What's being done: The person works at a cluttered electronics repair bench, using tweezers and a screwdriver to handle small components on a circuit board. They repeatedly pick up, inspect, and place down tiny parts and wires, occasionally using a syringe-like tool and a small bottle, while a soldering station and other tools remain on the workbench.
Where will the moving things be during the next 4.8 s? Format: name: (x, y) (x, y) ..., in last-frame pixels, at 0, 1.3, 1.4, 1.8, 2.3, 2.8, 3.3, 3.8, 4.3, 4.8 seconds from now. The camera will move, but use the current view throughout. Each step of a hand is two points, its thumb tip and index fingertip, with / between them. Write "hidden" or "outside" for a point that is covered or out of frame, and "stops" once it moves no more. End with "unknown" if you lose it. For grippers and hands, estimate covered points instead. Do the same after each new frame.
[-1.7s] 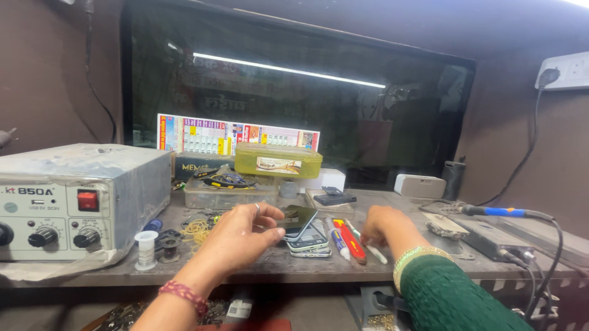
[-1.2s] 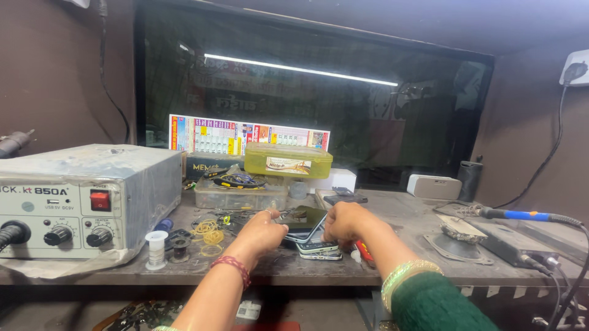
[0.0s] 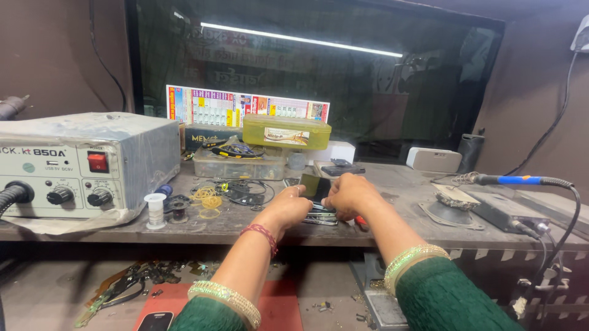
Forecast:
white wire spool: (156, 211) (155, 204) (154, 204) (175, 187) (268, 206) (296, 214) stops
dark wire spool: (179, 209) (176, 206) (174, 205) (200, 191) (299, 216) (316, 220) (319, 219) hidden hidden hidden
left hand: (307, 206)/(302, 187) (143, 206)/(162, 184) (144, 206)/(163, 186) (174, 186)/(183, 168) (268, 202)/(276, 184) (293, 212)/(300, 189) (284, 215)/(286, 185) (175, 203)/(175, 199) (164, 202)/(164, 199) (178, 185)/(182, 186)
right hand: (326, 205)/(334, 203) (179, 218)/(177, 196) (179, 218)/(175, 194) (195, 200)/(195, 179) (296, 217)/(300, 202) (316, 230)/(319, 213) (318, 233)/(321, 201) (283, 199)/(282, 185) (241, 193)/(239, 182) (230, 188)/(227, 180)

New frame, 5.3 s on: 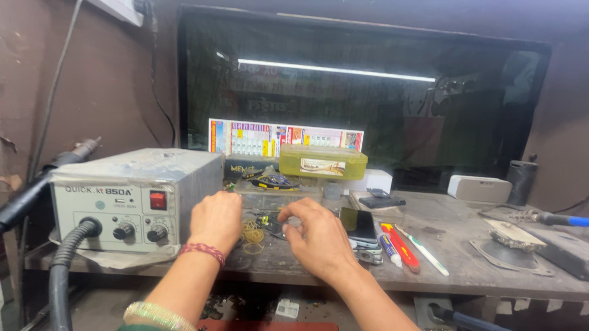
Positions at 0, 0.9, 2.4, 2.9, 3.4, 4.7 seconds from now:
small blue spool: hidden (325, 246) (382, 268) stops
black phone board cover with flap: (286, 238) (286, 238) (286, 238) (286, 238) (286, 238) (266, 224)
left hand: (228, 216)/(235, 210) (313, 245)/(328, 224) (331, 243)/(342, 232) (290, 219)/(291, 214) (257, 224)/(258, 221) (246, 228)/(247, 223)
right hand: (286, 230)/(284, 220) (330, 247)/(323, 236) (388, 276)/(378, 249) (338, 234)/(336, 230) (319, 247)/(312, 247) (284, 232)/(288, 226)

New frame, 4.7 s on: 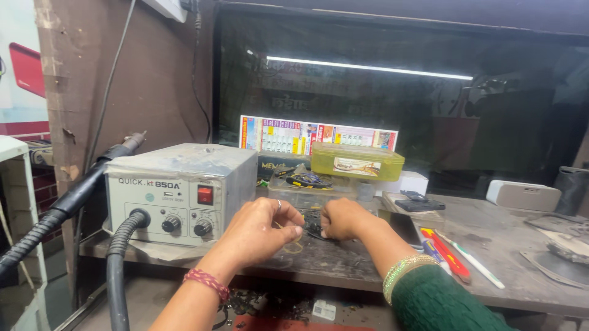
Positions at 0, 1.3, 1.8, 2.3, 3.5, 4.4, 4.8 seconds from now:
black phone board cover with flap: (316, 229) (372, 223) (401, 224) (402, 239) hidden hidden hidden
black plastic phone frame piece: (264, 250) (264, 250) (264, 250) (264, 250) hidden (348, 230) (366, 238)
left hand: (297, 232)/(296, 227) (351, 217)/(350, 203) (372, 212)/(370, 202) (374, 227)/(376, 214) (278, 253)/(275, 236) (341, 215)/(350, 223) (356, 227)/(362, 233)
right hand: (326, 237)/(330, 230) (395, 217)/(398, 211) (432, 230)/(430, 225) (423, 234)/(418, 232) (351, 235)/(352, 228) (365, 234)/(364, 208) (382, 239)/(389, 235)

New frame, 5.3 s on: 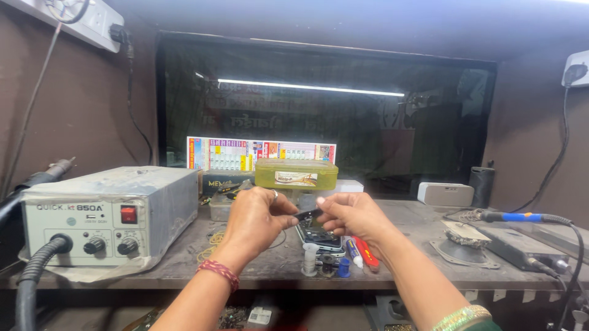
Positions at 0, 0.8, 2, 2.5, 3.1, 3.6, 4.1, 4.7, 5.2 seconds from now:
black plastic phone frame piece: (308, 214) (344, 207) (324, 229) stops
left hand: (294, 221)/(293, 210) (301, 204)/(300, 202) (279, 228)/(276, 225) (253, 288)/(254, 288) (231, 325)/(235, 323) outside outside outside outside
right hand: (320, 202)/(319, 208) (345, 217)/(346, 209) (307, 213)/(312, 208) (287, 301)/(286, 295) outside outside outside outside outside

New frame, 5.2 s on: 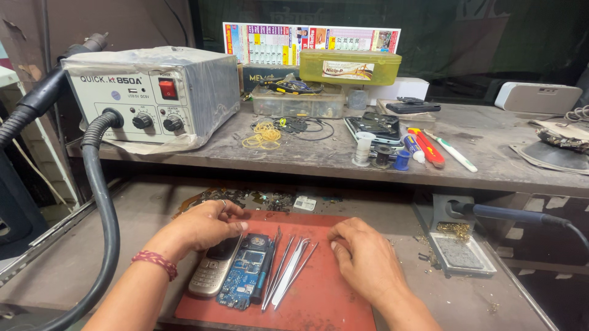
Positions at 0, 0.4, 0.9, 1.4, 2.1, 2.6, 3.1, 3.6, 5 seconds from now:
small green circuit board: hidden hidden hidden hidden hidden (199, 204) (220, 194) (255, 144) hidden
left hand: (244, 226)/(239, 215) (237, 238)/(238, 221) (201, 197)/(210, 194) (187, 198)/(199, 192) (170, 210)/(175, 207) (183, 205)/(188, 195) (205, 197)/(218, 188) (197, 153)/(206, 139) (206, 157)/(211, 147)
right hand: (337, 246)/(331, 236) (335, 246)/(332, 237) (337, 243)/(332, 236) (280, 226)/(278, 222) (232, 219)/(228, 214) (220, 210)/(221, 200) (235, 191)/(233, 181) (277, 140)/(276, 133) (266, 146)/(263, 140)

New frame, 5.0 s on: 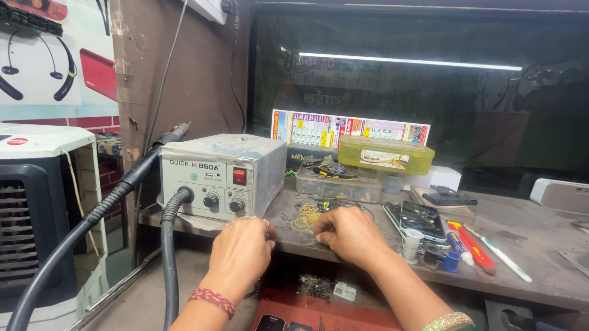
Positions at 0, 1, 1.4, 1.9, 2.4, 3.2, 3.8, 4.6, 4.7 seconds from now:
left hand: (268, 246)/(272, 236) (258, 240)/(276, 228) (281, 242)/(288, 243) (290, 236)/(291, 236) (293, 235)/(293, 238) (292, 239)/(294, 240) stops
right hand: (321, 239)/(318, 232) (318, 234)/(319, 234) (321, 232)/(308, 229) (318, 229)/(308, 226) (312, 231)/(309, 226) (311, 231)/(312, 230) (312, 233)/(313, 228) (317, 239)/(317, 231) (316, 239)/(316, 233)

